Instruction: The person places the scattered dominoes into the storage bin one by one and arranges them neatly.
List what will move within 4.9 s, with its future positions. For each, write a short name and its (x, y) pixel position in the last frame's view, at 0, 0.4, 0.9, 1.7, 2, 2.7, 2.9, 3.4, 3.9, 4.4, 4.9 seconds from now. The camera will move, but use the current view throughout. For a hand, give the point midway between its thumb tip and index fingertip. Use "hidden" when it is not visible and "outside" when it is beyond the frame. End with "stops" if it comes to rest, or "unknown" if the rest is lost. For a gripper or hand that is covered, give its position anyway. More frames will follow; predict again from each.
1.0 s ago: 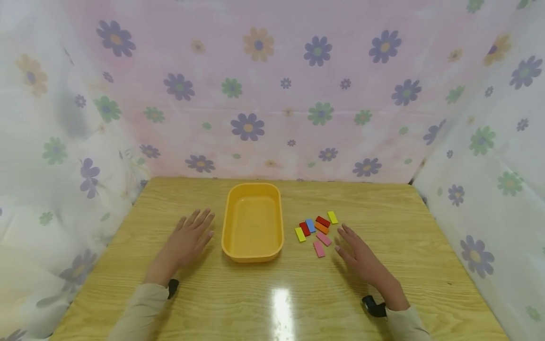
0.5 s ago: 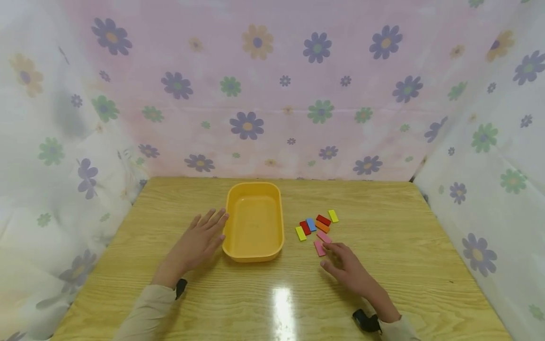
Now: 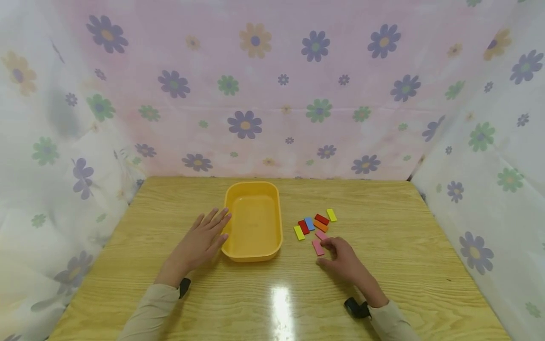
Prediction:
pink domino: (318, 247) (317, 247) (317, 247) (315, 242) (312, 240) (299, 231) (297, 227) (289, 215) (278, 206) (270, 200) (261, 196)
right hand: (313, 253) (316, 250) (318, 250) (316, 246) (311, 243) (297, 235) (295, 230) (287, 219) (276, 210) (268, 204) (261, 200)

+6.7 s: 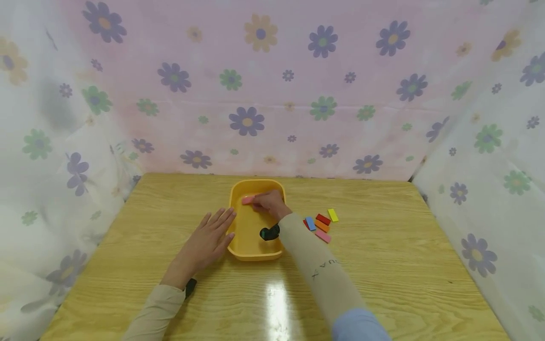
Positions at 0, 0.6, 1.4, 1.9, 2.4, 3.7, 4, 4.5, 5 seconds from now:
pink domino: (324, 236) (324, 236) (324, 236) (324, 236) (324, 236) (324, 236) (324, 236) (327, 230) (324, 224)
right hand: (246, 201) (246, 201) (246, 202) (249, 196) (274, 184) (322, 240) (323, 239) (326, 232) (321, 225)

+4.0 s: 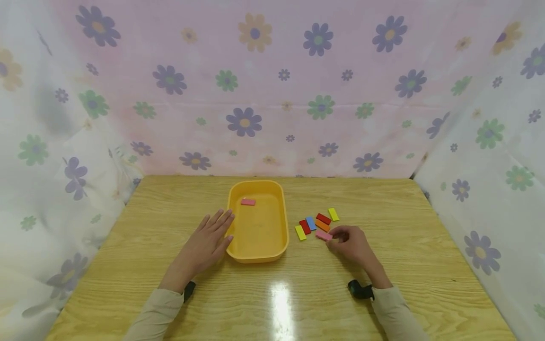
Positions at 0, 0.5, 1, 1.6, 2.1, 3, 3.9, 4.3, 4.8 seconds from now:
pink domino: (324, 236) (326, 230) (323, 224) (327, 214) (302, 209) (274, 200) (253, 190) (248, 190) (245, 197)
right hand: (323, 239) (326, 232) (321, 225) (325, 215) (301, 210) (275, 202) (252, 191) (248, 191) (244, 198)

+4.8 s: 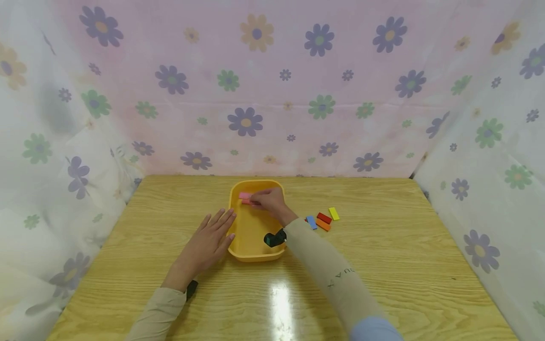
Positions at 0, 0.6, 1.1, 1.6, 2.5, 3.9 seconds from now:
pink domino: (246, 196) (248, 208) stops
right hand: (245, 197) (248, 209) stops

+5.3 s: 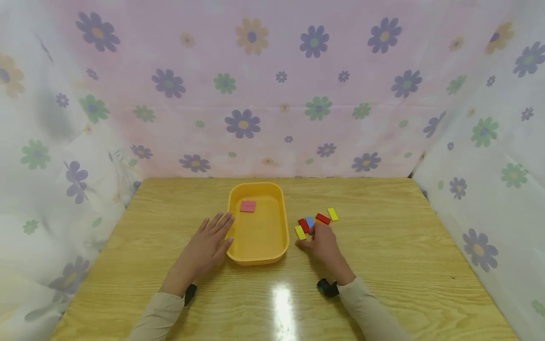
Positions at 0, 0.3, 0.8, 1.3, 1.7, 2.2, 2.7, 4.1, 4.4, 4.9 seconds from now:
yellow domino: (300, 232) (299, 232) (302, 231) (303, 231) (305, 223) (305, 219) (303, 214) (239, 210) (244, 217) (245, 214)
right hand: (298, 240) (298, 237) (301, 236) (303, 234) (304, 227) (306, 223) (301, 215) (239, 209) (245, 217) (247, 215)

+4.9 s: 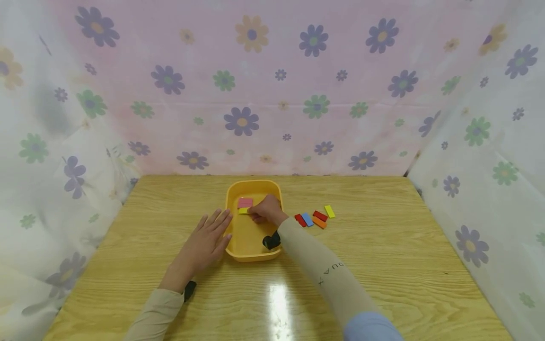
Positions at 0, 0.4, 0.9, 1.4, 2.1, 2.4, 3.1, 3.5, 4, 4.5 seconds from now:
right hand: (245, 212) (245, 212) (244, 211) (244, 212) (245, 209) (251, 188) (321, 215) (332, 218) (327, 215) (328, 214)

